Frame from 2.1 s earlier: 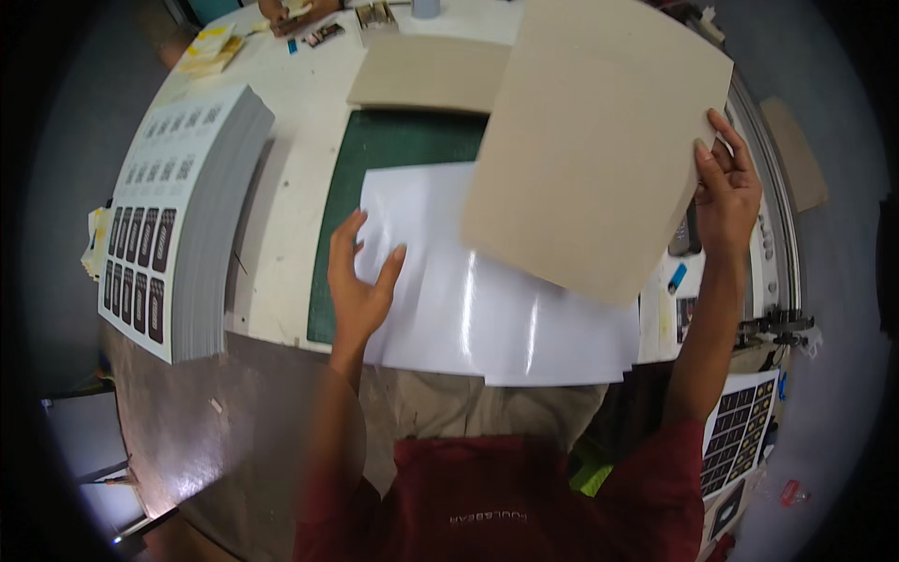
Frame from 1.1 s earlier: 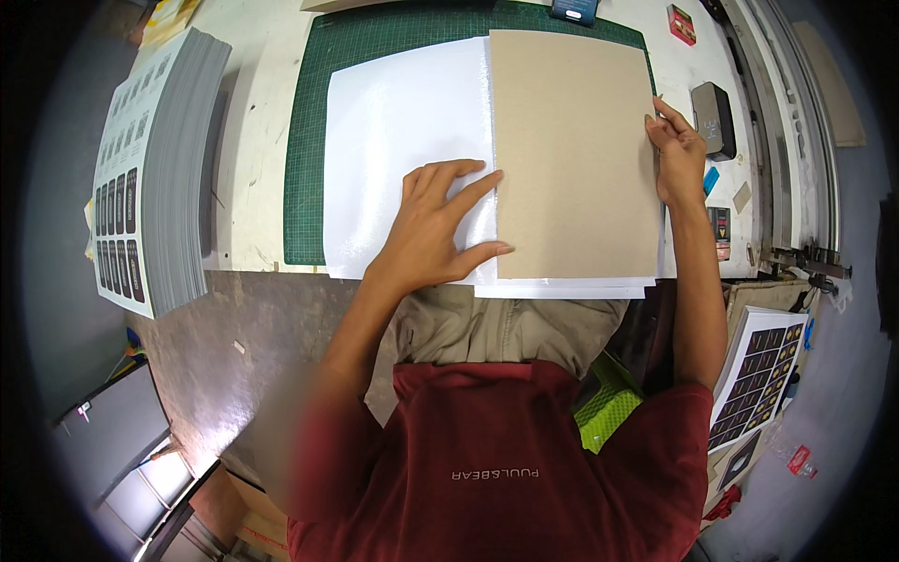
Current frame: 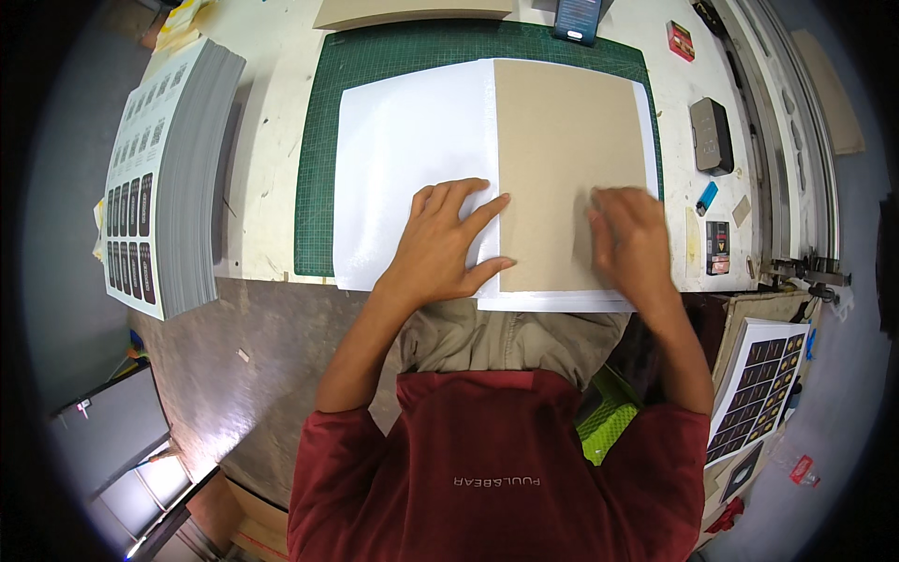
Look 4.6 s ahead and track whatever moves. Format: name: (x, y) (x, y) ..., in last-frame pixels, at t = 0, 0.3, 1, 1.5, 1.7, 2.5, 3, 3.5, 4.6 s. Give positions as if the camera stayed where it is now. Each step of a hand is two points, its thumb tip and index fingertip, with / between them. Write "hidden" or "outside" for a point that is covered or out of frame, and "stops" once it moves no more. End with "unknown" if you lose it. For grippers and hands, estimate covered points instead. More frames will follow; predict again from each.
printed sheet with glossy white back: (486, 176) (481, 181) (570, 180) (558, 188) (570, 187) stops
printed sheet with glossy white back: (751, 391) (751, 391) (751, 391) (751, 391) (751, 391) (734, 384) (854, 382) (837, 185) hidden
left hand: (504, 264)/(504, 198) (425, 292)/(390, 245) (554, 218)/(522, 135) (622, 170)/(609, 97) (656, 167)/(650, 116) (619, 263)/(622, 240) (716, 244)/(748, 219) (804, 178)/(789, 170) unknown
right hand: (605, 214)/(604, 189) (599, 239)/(588, 209) (722, 236)/(734, 210) (592, 280)/(607, 246) (589, 273)/(606, 246) (743, 439)/(743, 454) (848, 428)/(850, 424) (862, 223)/(857, 219) unknown

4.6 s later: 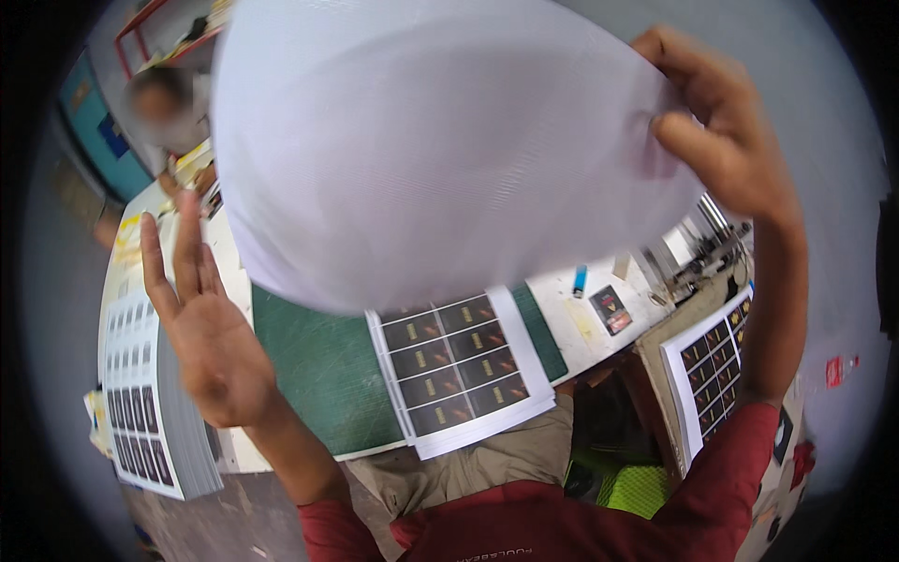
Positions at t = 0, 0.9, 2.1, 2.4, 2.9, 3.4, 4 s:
tan cardboard sheet: (301, 210) (301, 210) (351, 182) (465, 271) (457, 325) (446, 337) (448, 337)
printed sheet with glossy white back: (449, 155) (384, 367) stops
left hand: (193, 346)/(149, 218) (291, 451)/(273, 439) (308, 419)/(286, 404) (371, 401)/(354, 379) (414, 425)/(390, 388) (415, 422)/(396, 390) (418, 423)/(400, 388)
right hand: (649, 131)/(618, 86) (378, 247)/(365, 229) (397, 157)/(414, 141) (507, 208)/(510, 192) (491, 264)/(493, 247) (494, 266)/(497, 248) (499, 264)/(503, 249)

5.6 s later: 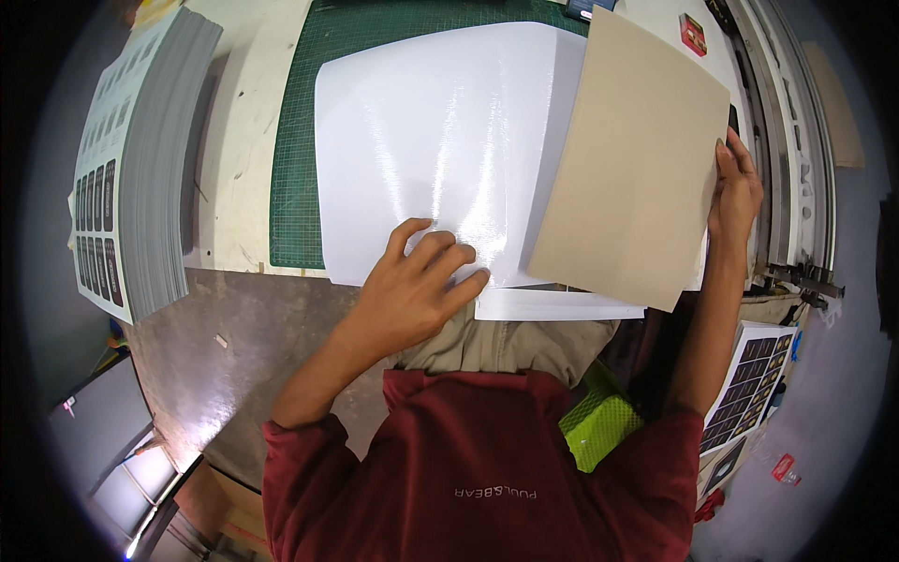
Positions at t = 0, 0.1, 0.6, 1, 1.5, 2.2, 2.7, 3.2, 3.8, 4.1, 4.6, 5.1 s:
tan cardboard sheet: (639, 162) (626, 154) (600, 151) (594, 151) (593, 152) (593, 152) (589, 153) (590, 154) (574, 164) (574, 164) (574, 164) (571, 152)
printed sheet with glossy white back: (499, 162) (497, 159) (501, 155) (498, 158) (498, 158) (498, 155) (497, 151) (499, 153) (503, 161) (490, 170) (575, 178) (476, 152)
left hand: (453, 291)/(482, 273) (450, 296)/(483, 277) (446, 291)/(492, 273) (446, 290)/(510, 269) (447, 292)/(510, 272) (455, 289)/(507, 271) (454, 290)/(510, 271) (450, 290)/(510, 269) (405, 273)/(412, 237) (346, 222)/(269, 210) (523, 137)/(483, 87) (477, 103)/(459, 74)
right hand: (718, 145)/(722, 130) (707, 129)/(712, 115) (675, 109)/(678, 94) (666, 106)/(670, 90) (666, 107)/(670, 90) (664, 110)/(668, 94) (656, 108)/(661, 93) (660, 110)/(665, 94) (603, 191)/(598, 170) (616, 196)/(600, 174) (747, 226)/(747, 207) (647, 224)/(661, 198)

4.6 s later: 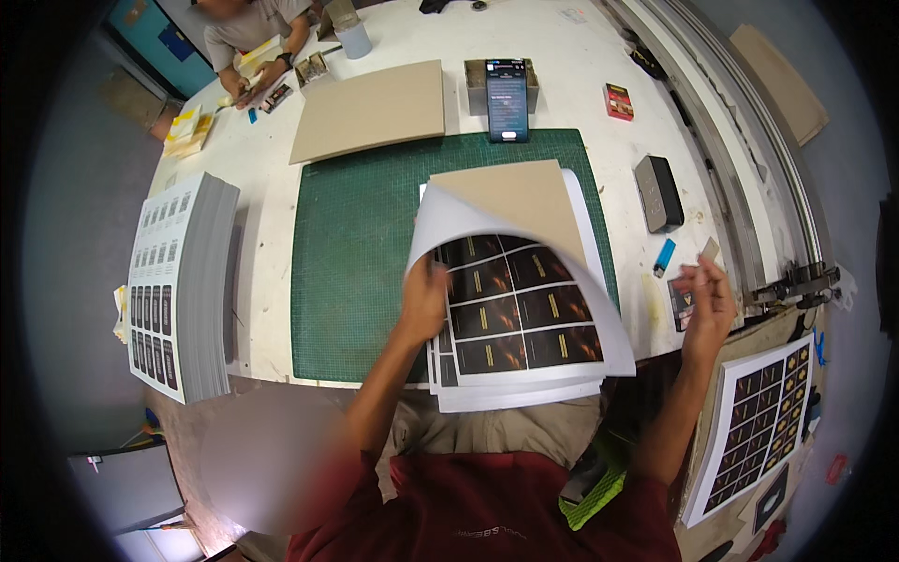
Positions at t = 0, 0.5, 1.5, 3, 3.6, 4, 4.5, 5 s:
tan cardboard sheet: (520, 204) (515, 265) (520, 297) hidden hidden hidden hidden hidden
printed sheet with glossy white back: (513, 288) (436, 282) (443, 306) (516, 292) (522, 295) (525, 287) (509, 291) (506, 291)
left hand: (460, 266)/(432, 229) (438, 238)/(424, 215) (452, 252)/(445, 210) (523, 241)/(491, 180) (609, 204)/(593, 158) (561, 408)/(574, 330) (412, 201)/(416, 189) (400, 335)/(411, 276)
right hand: (694, 274)/(693, 255) (595, 308)/(607, 279) (598, 342)/(616, 304) (558, 387)/(569, 351) (553, 388)/(566, 350) (564, 383)/(573, 355) (557, 218)/(578, 190) (602, 319)/(603, 270)

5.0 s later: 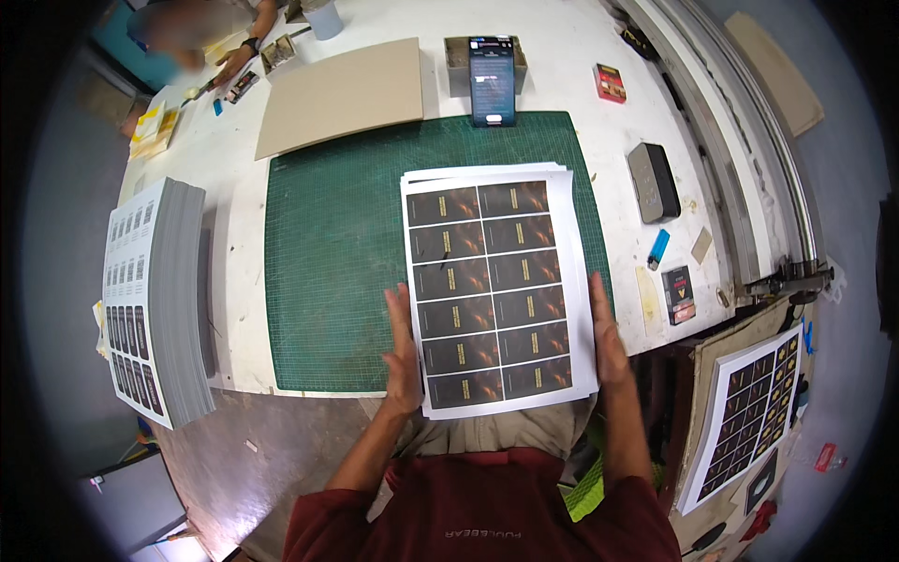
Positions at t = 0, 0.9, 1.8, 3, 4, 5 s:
printed sheet with glossy white back: (747, 414) (747, 414) (747, 414) (795, 414) (776, 155) (456, 191)
left hand: (382, 350)/(388, 279) (505, 173)/(471, 172) (483, 152)/(480, 117) (595, 176)/(612, 131) (757, 165)/(746, 167) (66, 282)/(125, 96)
right hand: (595, 320)/(593, 263) (504, 387)/(511, 372) (681, 416)/(702, 412) (798, 485)/(801, 484) (823, 203)/(819, 217) (848, 246)/(847, 203)

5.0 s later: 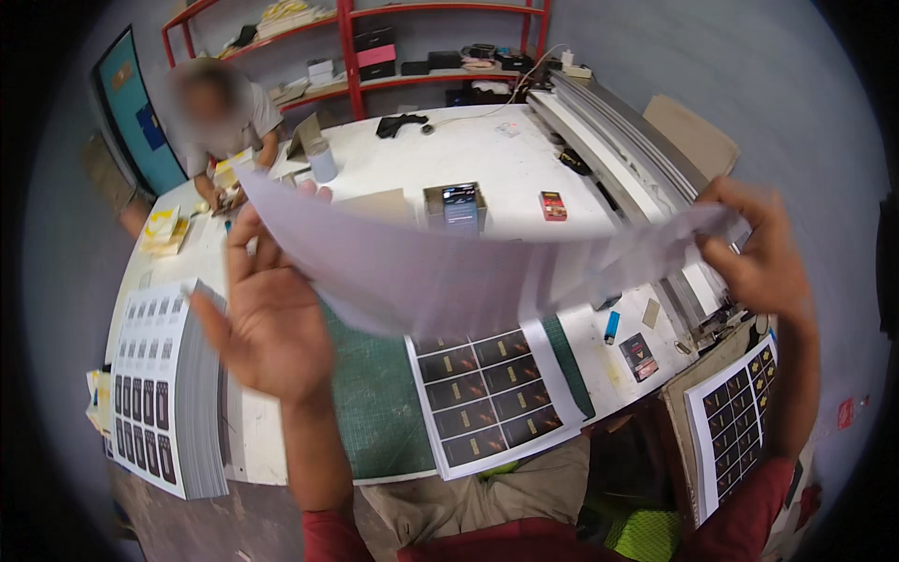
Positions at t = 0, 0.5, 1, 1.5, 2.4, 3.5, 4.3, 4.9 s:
tan cardboard sheet: (372, 205) (372, 205) (372, 205) (372, 205) (508, 342) (496, 361) (496, 363) (485, 371)
printed sheet with glossy white back: (478, 267) (434, 390) (429, 382) (429, 385) (429, 385) (429, 385) (429, 385) (422, 389)
left hand: (207, 292)/(259, 193) (313, 377)/(296, 343) (318, 374)/(302, 345) (304, 404)/(273, 379) (435, 423)/(418, 386) (456, 440)/(445, 403) (456, 438)/(445, 405) (403, 477)/(368, 452)
right hand: (712, 244)/(703, 219) (467, 307)/(455, 287) (459, 300)/(454, 278) (393, 261)/(389, 255) (543, 289)/(546, 265) (539, 305)/(543, 283) (534, 307)/(544, 283) (513, 386)/(511, 364)

